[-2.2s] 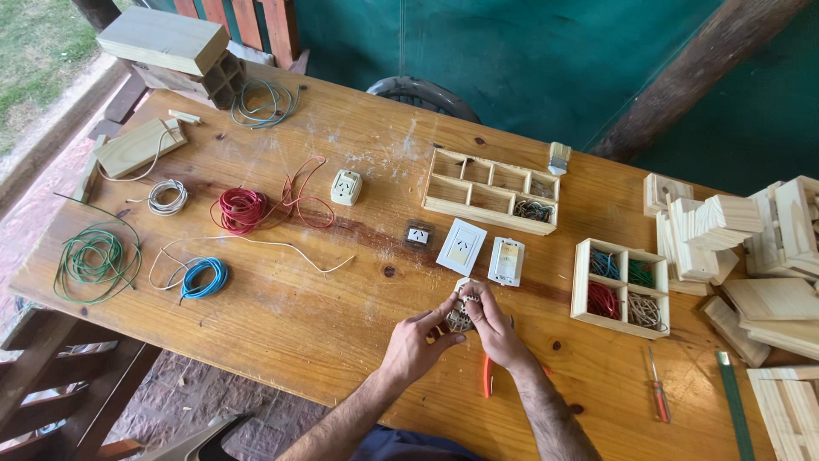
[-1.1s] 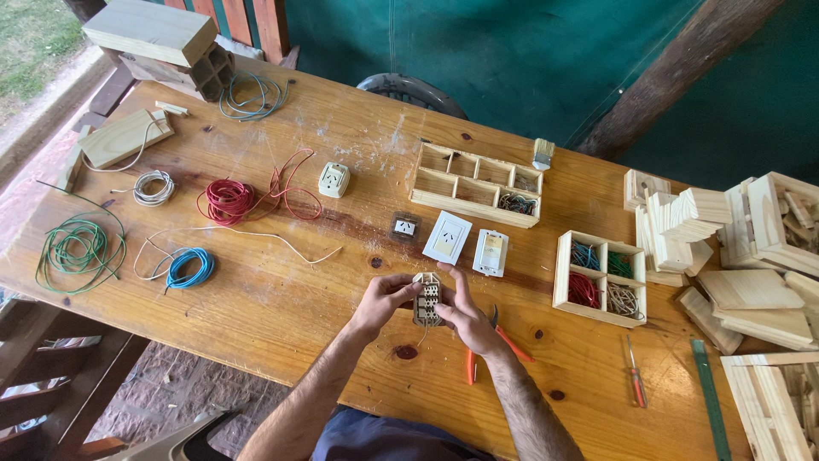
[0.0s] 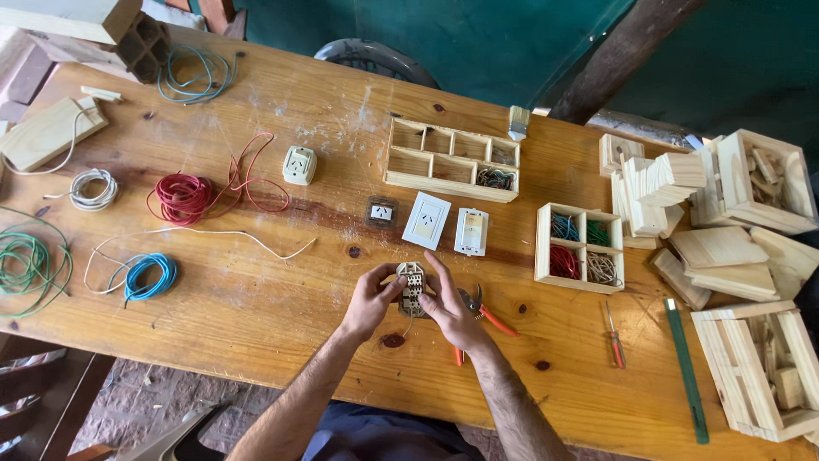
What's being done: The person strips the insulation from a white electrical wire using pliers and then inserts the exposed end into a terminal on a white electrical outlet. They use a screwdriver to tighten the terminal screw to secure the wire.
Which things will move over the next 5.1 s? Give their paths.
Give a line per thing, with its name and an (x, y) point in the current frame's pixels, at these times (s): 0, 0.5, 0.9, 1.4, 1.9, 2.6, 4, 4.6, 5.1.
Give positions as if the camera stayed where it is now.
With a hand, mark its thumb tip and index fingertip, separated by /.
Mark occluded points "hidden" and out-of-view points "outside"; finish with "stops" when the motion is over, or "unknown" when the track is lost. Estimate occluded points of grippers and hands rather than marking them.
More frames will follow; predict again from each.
white electrical outlet with exposed terminals and short wire: (411, 289) (379, 287) (393, 297) (480, 311) (521, 319) (474, 288) (363, 290) (353, 289) (349, 290)
red-handled screwdriver: (614, 337) (614, 337) (614, 337) (614, 337) (622, 337) (531, 310) (399, 294) (395, 295) (391, 293)
left hand: (405, 278)/(409, 268) (372, 278)/(374, 270) (388, 290)/(391, 279) (477, 301)/(479, 289) (521, 310)/(521, 298) (473, 283)/(469, 268) (366, 295)/(369, 263) (357, 267)/(367, 285) (361, 265)/(368, 266)
right hand: (422, 297)/(429, 252) (475, 305)/(474, 293) (481, 325)/(481, 315) (556, 344)/(561, 335) (604, 346)/(615, 335) (530, 312)/(534, 294) (395, 299)/(390, 290) (389, 302)/(384, 293) (386, 301)/(389, 292)

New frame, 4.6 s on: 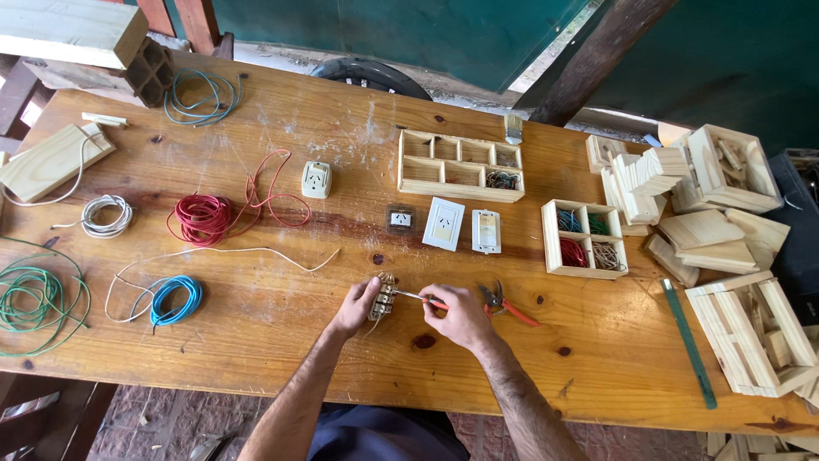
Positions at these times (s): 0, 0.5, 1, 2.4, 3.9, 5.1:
left hand: (385, 276)/(394, 293) (389, 274)/(392, 276) (393, 275)/(394, 279) (394, 277)/(390, 273) (390, 276)/(390, 279) (374, 272)/(391, 283)
right hand: (423, 306)/(418, 298) (418, 306)/(420, 297) (418, 309)/(422, 301) (410, 309)/(419, 305) (414, 309)/(422, 307) (408, 316)/(413, 306)

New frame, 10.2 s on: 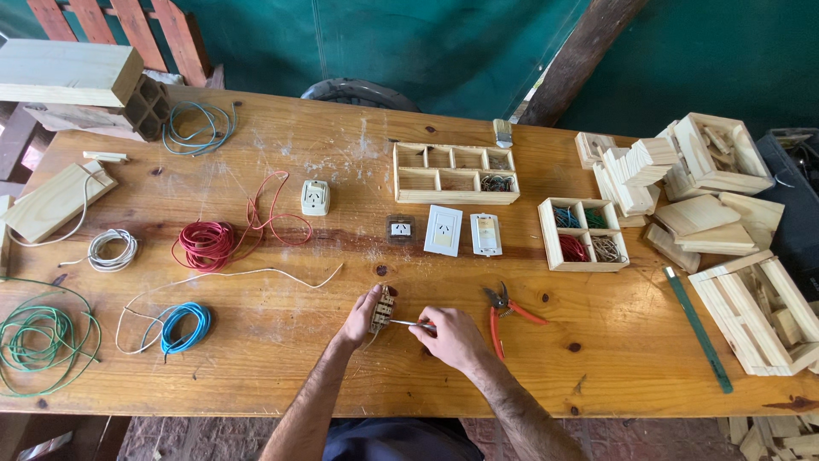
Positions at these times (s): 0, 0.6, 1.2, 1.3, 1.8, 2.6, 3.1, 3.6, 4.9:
white electrical outlet with exposed terminals and short wire: (381, 310) (379, 309) (381, 308) (380, 308) (381, 308) (382, 307) (382, 308) (383, 306) (413, 306)
red-handled screwdriver: (418, 325) (415, 326) (418, 326) (416, 326) (415, 324) (418, 327) (417, 329) (428, 314) (442, 300)
left hand: (383, 283)/(394, 292) (381, 281)/(391, 289) (379, 282)/(396, 289) (379, 283)/(396, 290) (379, 282)/(395, 290) (381, 283)/(398, 289) (383, 282)/(397, 289) (391, 280)/(394, 285) (415, 295)/(417, 285)
right hand: (413, 330)/(420, 326) (408, 331)/(414, 325) (407, 330)/(414, 327) (407, 325)/(416, 329) (405, 327)/(414, 330) (409, 333)/(416, 325) (409, 336)/(414, 328) (428, 315)/(430, 320) (428, 303)/(426, 303)

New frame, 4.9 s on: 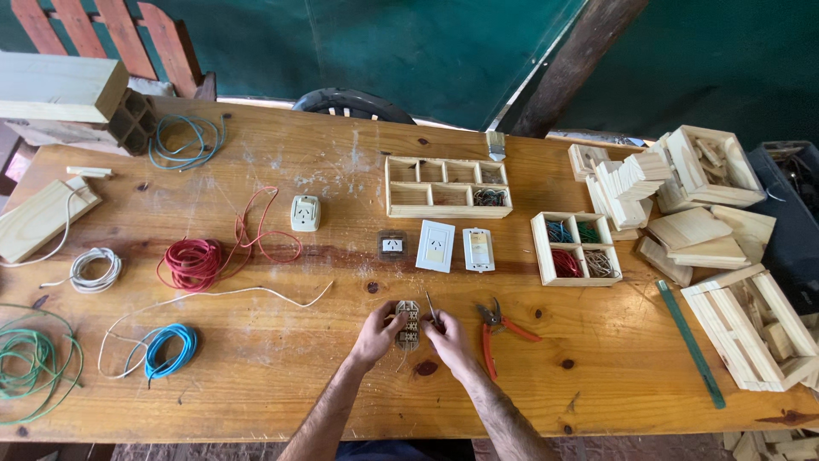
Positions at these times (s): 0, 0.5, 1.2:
right hand: (422, 321)/(420, 321) (433, 328)/(433, 320) (442, 324)/(441, 312)

